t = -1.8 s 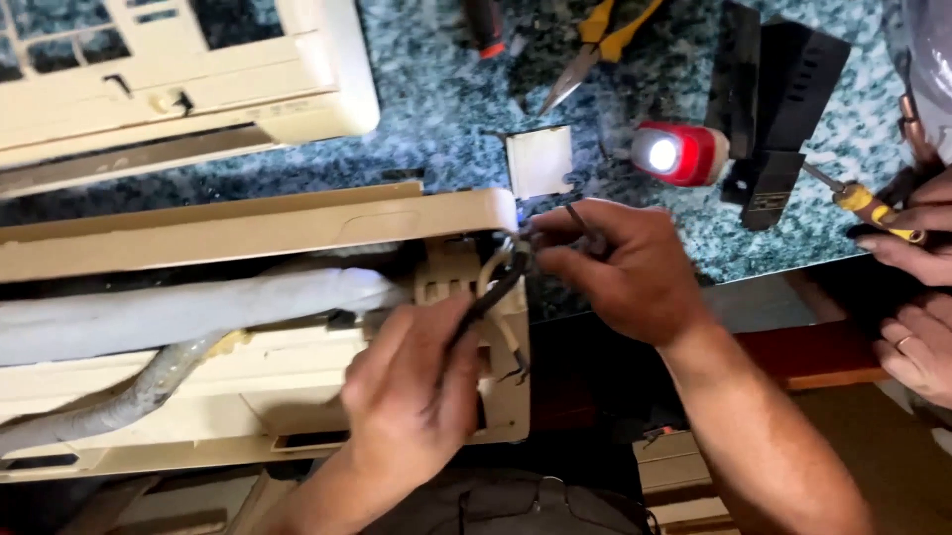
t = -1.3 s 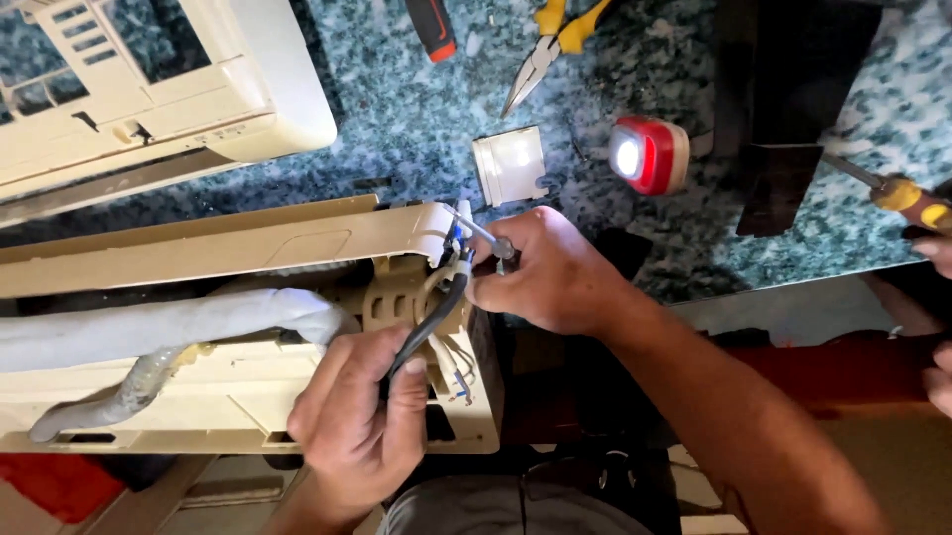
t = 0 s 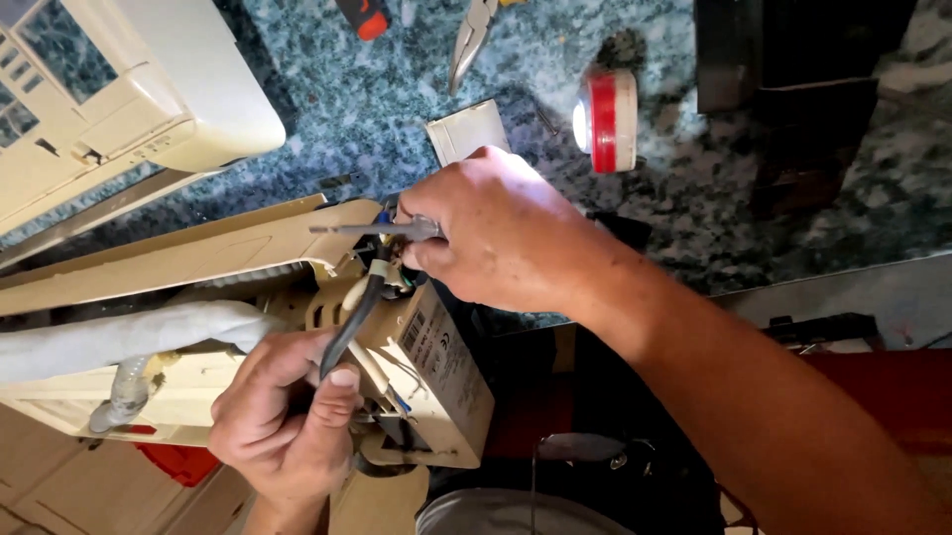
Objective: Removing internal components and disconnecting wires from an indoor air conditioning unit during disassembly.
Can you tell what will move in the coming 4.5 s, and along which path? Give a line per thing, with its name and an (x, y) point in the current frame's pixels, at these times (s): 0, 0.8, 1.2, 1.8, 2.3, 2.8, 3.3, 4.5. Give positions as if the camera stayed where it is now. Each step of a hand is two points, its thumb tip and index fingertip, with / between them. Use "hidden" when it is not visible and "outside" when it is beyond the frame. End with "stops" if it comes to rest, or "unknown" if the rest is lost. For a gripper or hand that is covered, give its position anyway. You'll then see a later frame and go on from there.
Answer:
slim dark-handled screwdriver: (399, 229) (490, 202) (497, 245) (444, 224) (463, 231) (430, 244) (420, 256) (417, 239)
dark gray power cable: (354, 320) (352, 317) (335, 335) (428, 329) (456, 324) (449, 276) (464, 372) (461, 364)
left hand: (352, 368)/(329, 336) (349, 363)/(318, 340) (333, 377)/(321, 357) (389, 415)/(382, 391) (482, 427)/(453, 401) (491, 430)/(508, 366) (348, 442)/(307, 365) (333, 410)/(346, 301)
right hand: (410, 261)/(424, 256) (517, 234)/(543, 238) (469, 265)/(510, 275) (382, 280)/(398, 265) (433, 266)/(423, 246) (424, 286)/(433, 278) (406, 280)/(443, 269) (411, 272)/(443, 260)

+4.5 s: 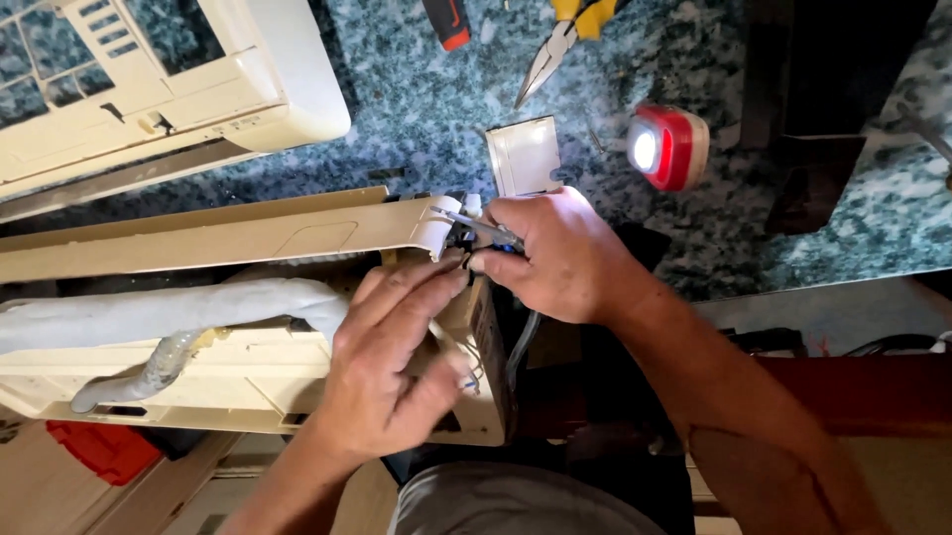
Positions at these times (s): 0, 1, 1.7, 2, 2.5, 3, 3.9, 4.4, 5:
slim dark-handled screwdriver: (488, 230) (477, 235) (487, 233) (491, 243) (492, 241) (485, 237) (530, 228) (524, 238) (537, 254)
dark gray power cable: (522, 342) (515, 331) (518, 322) (528, 333) (525, 329) (514, 332) hidden hidden hidden
left hand: (470, 366)/(461, 278) (450, 299)/(440, 306) (450, 313)/(457, 289) (456, 303)/(442, 311) (454, 304)/(451, 289) (453, 325)/(450, 289) (457, 299)/(441, 314) (456, 298)/(460, 300) (469, 309)/(468, 309)
right hand: (479, 259)/(512, 250) (489, 254)/(481, 257) (469, 249)/(479, 246) (474, 260)/(483, 249) (475, 253)/(485, 248) (472, 240)/(504, 237) (516, 261)/(524, 265) (494, 267)/(537, 265) (523, 281)/(532, 272)

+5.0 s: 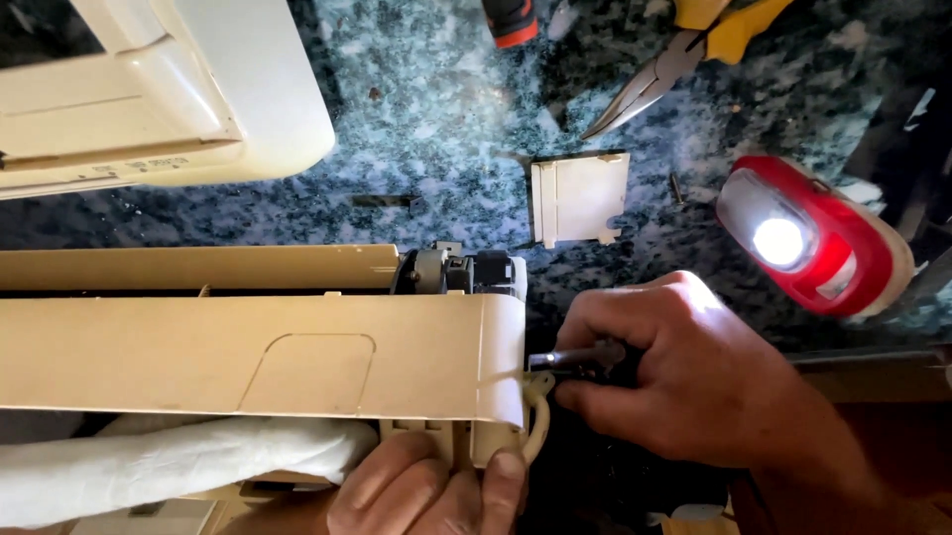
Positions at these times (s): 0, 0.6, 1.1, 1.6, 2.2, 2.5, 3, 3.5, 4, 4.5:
beige air conditioner indoor unit: (260, 394) (260, 394) (260, 394) (260, 394) (260, 394) (260, 394) (260, 394) (260, 394) outside outside
slim dark-handled screwdriver: (580, 358) (583, 341) (583, 348) (548, 261) (547, 254) (550, 265) (675, 366) (579, 506) outside (490, 481)
dark gray power cable: hidden hidden (569, 443) (548, 435) stops
left hand: (507, 451)/(513, 465) (467, 465)/(488, 458) (455, 448)/(420, 452) (455, 429)/(420, 432) (454, 423)/(428, 425) (476, 443)/(465, 434) outside outside (19, 284)/(49, 262) outside
right hand: (563, 392)/(575, 383) (589, 389)/(588, 376) (585, 400)/(611, 376) (542, 318)/(525, 295) (540, 333)/(534, 311) (542, 321)/(558, 326) (617, 400)/(612, 426) (521, 515)/(533, 484) outside/(493, 525) (444, 508)/(522, 437)

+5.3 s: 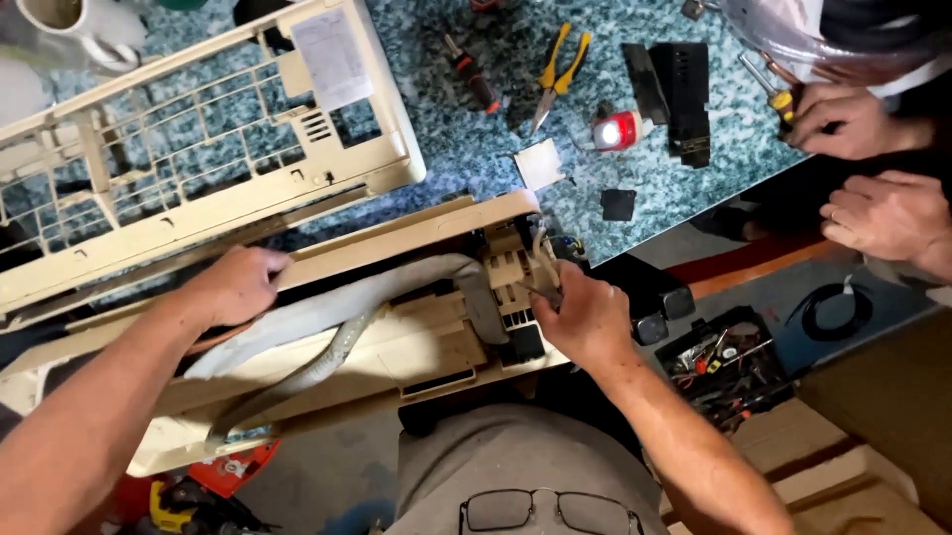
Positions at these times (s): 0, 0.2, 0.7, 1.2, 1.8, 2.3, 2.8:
beige air conditioner indoor unit: (312, 339) (306, 339) (309, 340) (333, 334) (338, 312) (363, 292) (298, 312)
slim dark-handled screwdriver: (544, 294) (547, 312) (591, 268) (583, 278) hidden hidden hidden
left hand: (254, 289)/(272, 278) (261, 294)/(302, 283) (262, 285)/(292, 260) (280, 263)/(252, 228) (166, 460)/(144, 470) (127, 431)/(93, 455) (118, 419)/(101, 433)
right hand: (535, 301)/(554, 262) (539, 319)/(564, 268) (575, 272)/(579, 257) (577, 297)/(562, 291) (567, 261)/(563, 261) (571, 264)/(572, 262) (553, 284)/(544, 299)

